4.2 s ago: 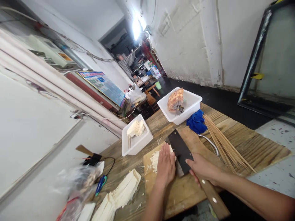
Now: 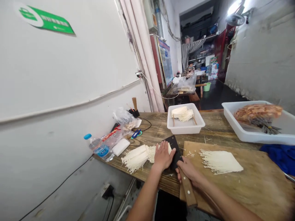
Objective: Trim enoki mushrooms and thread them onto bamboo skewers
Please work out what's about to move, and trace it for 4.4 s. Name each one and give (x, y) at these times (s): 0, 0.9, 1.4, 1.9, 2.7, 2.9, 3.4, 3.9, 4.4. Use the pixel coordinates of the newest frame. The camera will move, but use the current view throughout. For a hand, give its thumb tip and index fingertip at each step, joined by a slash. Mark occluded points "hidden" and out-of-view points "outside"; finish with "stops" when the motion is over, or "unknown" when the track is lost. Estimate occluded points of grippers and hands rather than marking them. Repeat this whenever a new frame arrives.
cleaver with wooden handle: (177, 161) outside outside outside (229, 140) (220, 134) (216, 130) (215, 125) (222, 128)
fan-shaped slab of enoki mushrooms: (222, 161) (228, 161) (223, 160) (210, 146) (186, 162) (183, 164) (186, 171) (192, 178) (198, 174)
left hand: (174, 149)/(167, 142) (249, 182)/(234, 155) (238, 170)/(231, 156) (214, 137)/(212, 135) (179, 149)/(182, 149) (177, 152)/(179, 151) (180, 157)/(180, 153) (186, 163)/(185, 155) (189, 157)/(190, 154)
right hand: (173, 158)/(172, 163) outside outside outside unknown

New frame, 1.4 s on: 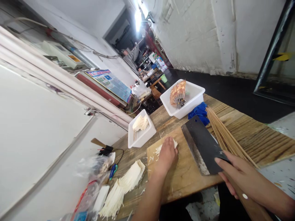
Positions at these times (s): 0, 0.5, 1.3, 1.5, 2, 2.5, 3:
cleaver with wooden handle: (206, 150) (194, 146) (165, 128) (161, 125) (161, 122) (160, 119) (159, 120)
fan-shaped slab of enoki mushrooms: (167, 147) (146, 148) (135, 175) (134, 179) (140, 182) (146, 183) (144, 179)
left hand: (176, 147)/(173, 138) (142, 141)/(147, 136) (127, 168)/(132, 164) (126, 172)/(131, 168) (131, 175)/(134, 168) (137, 175)/(138, 167) (134, 170)/(137, 165)
right hand: (212, 159)/(218, 165) (203, 160)/(204, 154) unknown

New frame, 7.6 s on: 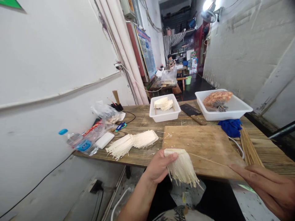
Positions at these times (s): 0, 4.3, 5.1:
fan-shaped slab of enoki mushrooms: (183, 166) (194, 168) (193, 170)
bamboo skewer: (212, 161) (216, 168) (209, 155)
left hand: (179, 155)/(183, 154) (201, 168)/(201, 161) (185, 145)/(195, 153)
right hand: (253, 182)/(232, 166) (236, 174)/(217, 162) (215, 157)/(206, 155)

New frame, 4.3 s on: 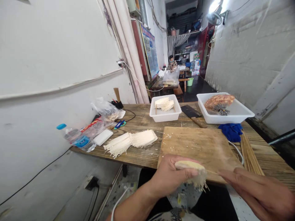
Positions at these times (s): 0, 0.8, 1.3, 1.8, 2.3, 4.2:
fan-shaped slab of enoki mushrooms: (194, 172) (192, 174) (187, 165) (190, 164) (200, 184) (195, 169)
bamboo skewer: (216, 174) (209, 159) (201, 148) (212, 166) (223, 186) (220, 170)
left hand: (201, 172)/(201, 165) (185, 148)/(195, 157) (185, 147)/(189, 149) (199, 169)/(200, 160) (210, 195)/(217, 178) (199, 168)/(200, 168)
right hand: (236, 180)/(218, 168) (215, 161)/(206, 158) (204, 147)/(198, 148) (223, 170)/(212, 167) (241, 195)/(222, 181) (244, 179)/(231, 173)

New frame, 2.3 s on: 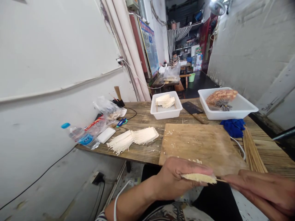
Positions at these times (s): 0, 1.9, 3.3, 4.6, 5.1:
fan-shaped slab of enoki mushrooms: (199, 179) (194, 165) (199, 130) (196, 143) (205, 143)
bamboo skewer: (222, 180) (221, 166) (205, 147) hidden hidden
left hand: (209, 189)/(216, 173) (198, 164)/(200, 164) (184, 135)/(188, 130) (185, 138)/(185, 133) unknown
right hand: (240, 189)/(221, 176) (244, 174)/(231, 168) (209, 158)/(206, 149) (191, 167)/(188, 151) unknown

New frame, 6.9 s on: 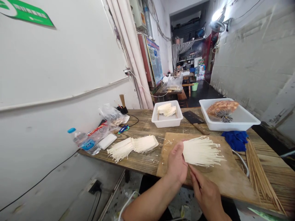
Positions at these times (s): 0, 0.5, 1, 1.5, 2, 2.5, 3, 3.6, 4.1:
fan-shaped slab of enoki mushrooms: (201, 152) (197, 151) (186, 144) (188, 144) (186, 143) (186, 144) (187, 144) stops
bamboo skewer: (189, 166) (187, 165) (189, 161) (191, 158) (188, 157) (189, 158) (190, 158) (190, 158) hidden
left hand: (184, 141)/(187, 140) (183, 143)/(185, 143) (174, 142)/(173, 138) (184, 163)/(184, 149) (184, 163)/(185, 149) (181, 163)/(180, 148) (182, 162)/(184, 150) stops
right hand: (193, 175)/(188, 165) (190, 171)/(184, 164) (190, 155)/(187, 155) (202, 166)/(193, 160) (198, 164)/(188, 157) (197, 162)/(193, 162) (196, 163)/(193, 166) (196, 163)/(193, 167) unknown

